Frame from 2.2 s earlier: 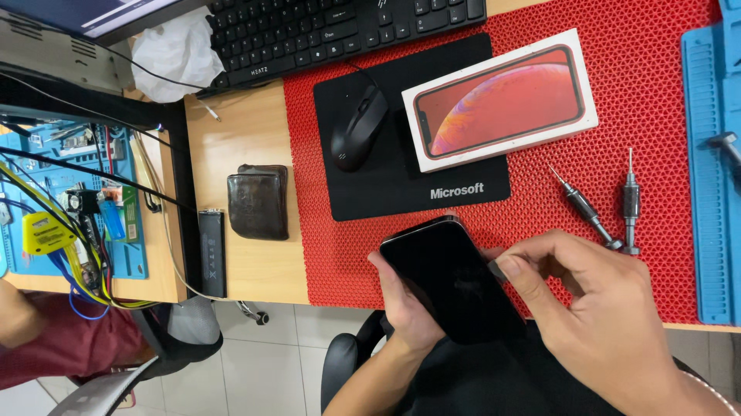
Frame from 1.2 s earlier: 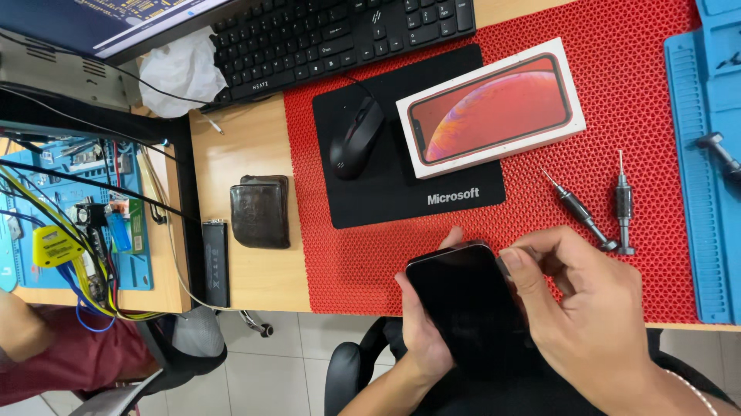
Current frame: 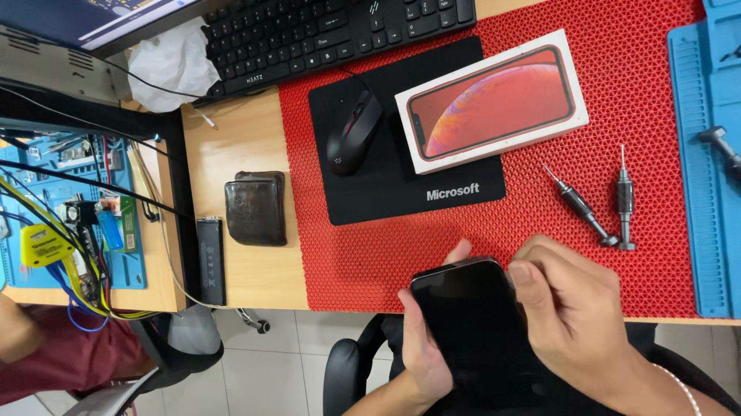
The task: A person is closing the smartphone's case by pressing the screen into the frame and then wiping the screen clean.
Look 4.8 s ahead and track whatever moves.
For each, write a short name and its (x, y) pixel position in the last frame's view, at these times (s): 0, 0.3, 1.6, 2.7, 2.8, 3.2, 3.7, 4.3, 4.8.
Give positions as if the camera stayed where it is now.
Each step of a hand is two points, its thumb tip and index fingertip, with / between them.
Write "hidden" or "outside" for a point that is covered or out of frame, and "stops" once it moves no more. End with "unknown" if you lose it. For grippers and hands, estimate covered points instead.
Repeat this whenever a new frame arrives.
black smartphone: (475, 327) (472, 333) (466, 343) (465, 339) (465, 339) (467, 337) (466, 343) (438, 333) (433, 244)
small thin pry pick: (509, 281) (507, 281) (499, 285) (499, 283) (498, 282) (505, 285) (520, 297) (577, 262) hidden
left hand: (405, 298)/(468, 250) (406, 297)/(479, 266) (399, 307)/(477, 275) (400, 286)/(482, 259) (400, 283)/(483, 258) (410, 271)/(490, 256) (416, 276)/(499, 269) (378, 275)/(460, 256) (357, 243)/(401, 171)
right hand: (517, 271)/(516, 307) (518, 272)/(516, 307) (504, 274)/(505, 310) (509, 273)/(508, 317) (507, 274)/(508, 318) (510, 270)/(515, 326) (514, 285)/(533, 332) (587, 241)/(597, 278) (512, 329)/(541, 233)

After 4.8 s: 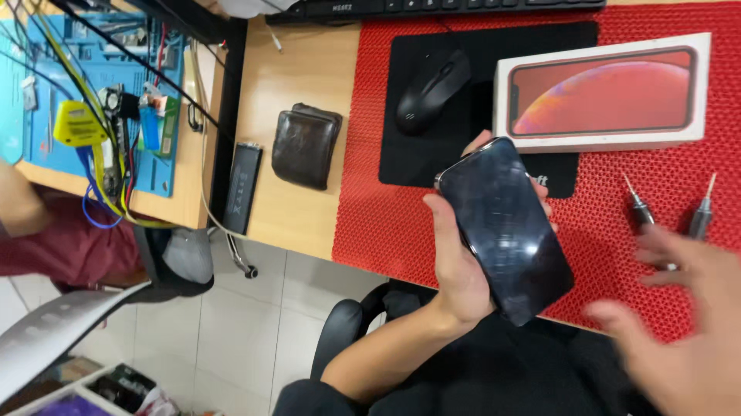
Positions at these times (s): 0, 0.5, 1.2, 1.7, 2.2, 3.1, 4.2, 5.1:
black smartphone: (505, 229) (495, 249) (509, 250) (517, 256) (497, 271) (524, 269) (573, 214) (528, 226)
left hand: (426, 208)/(486, 148) (417, 254)/(459, 170) (418, 261)/(484, 174) (415, 265)/(491, 179) (411, 243)/(480, 200) (565, 280)/(524, 206) (570, 260)/(576, 191) (488, 266)/(459, 183)
right hand: (552, 332)/(609, 247) (487, 333)/(554, 257) (506, 322)/(586, 251) (511, 331)/(616, 271) (487, 341)/(571, 358) (484, 347)/(518, 328) (621, 268)/(627, 253) (622, 204)/(601, 190)

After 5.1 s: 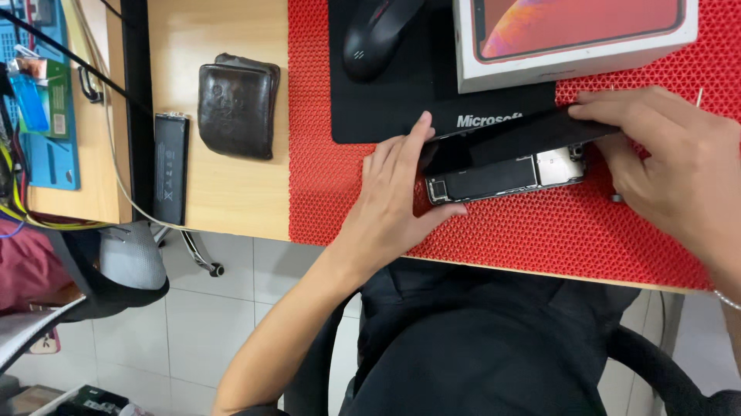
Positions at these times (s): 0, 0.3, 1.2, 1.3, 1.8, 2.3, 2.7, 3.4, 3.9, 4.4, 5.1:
black smartphone: (506, 168) (513, 145) (512, 136) (512, 138) (509, 142) (511, 145) (513, 143) (491, 133) (488, 135) (485, 138) (506, 140)
left hand: (466, 219)/(425, 125) (469, 195)/(442, 95) (436, 119)/(436, 79) (434, 122)/(431, 80) (429, 116)/(436, 103) (430, 121)/(442, 107) (434, 119)/(447, 99) (436, 118)/(441, 103) (434, 117)/(440, 104) (435, 123)/(442, 95) (431, 126)/(423, 82)
right hand: (606, 130)/(583, 116) (624, 115)/(614, 96) (634, 101)/(660, 65) (647, 120)/(661, 88) (628, 107)/(648, 76) (631, 108)/(643, 101) (645, 110)/(661, 82) (487, 191)/(505, 181) (501, 185)/(518, 192) (565, 156)/(576, 143) (544, 200)/(549, 184)

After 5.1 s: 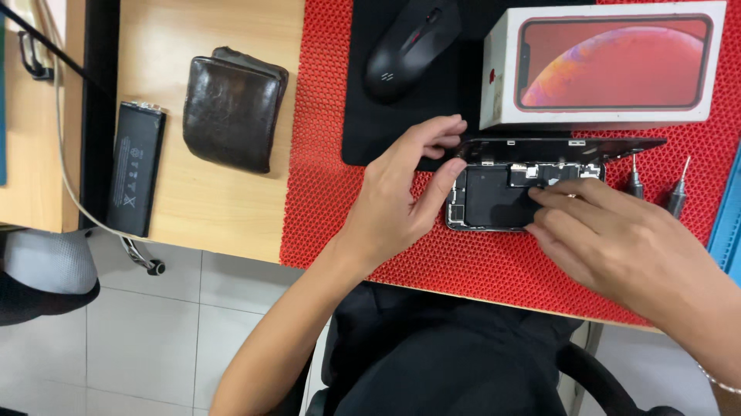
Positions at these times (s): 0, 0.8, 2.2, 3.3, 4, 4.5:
left hand: (461, 172)/(458, 127) (471, 221)/(474, 184) (479, 229)/(479, 184) (449, 198)/(477, 174) (462, 199)/(480, 176) (458, 195)/(462, 191)
right hand: (545, 246)/(552, 232) (545, 228)/(569, 241) (538, 238)/(578, 242) (545, 234)/(551, 220) (524, 225)/(537, 218) (546, 222)/(558, 211)

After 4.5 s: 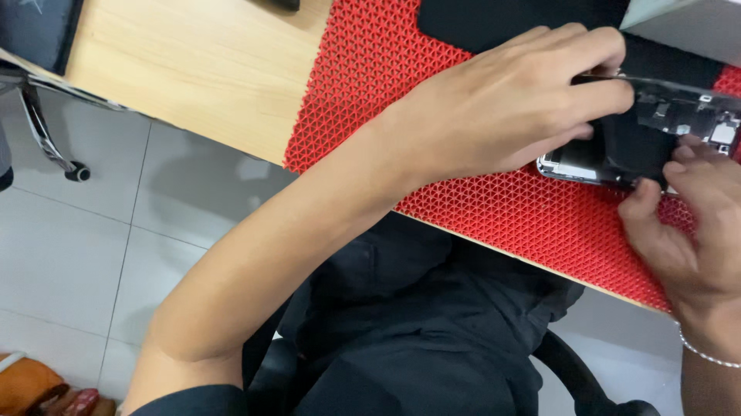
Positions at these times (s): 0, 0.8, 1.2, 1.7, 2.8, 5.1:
black smartphone: (643, 136) (637, 136) (651, 139) (699, 151) (647, 150) hidden
left hand: (578, 122)/(610, 109) (601, 119)/(617, 111) (633, 126)/(674, 108) (622, 101)/(643, 118) (600, 94)/(623, 57) unknown
right hand: (643, 189)/(674, 176) (645, 184)/(676, 165) (647, 191)/(667, 190) outside outside unknown

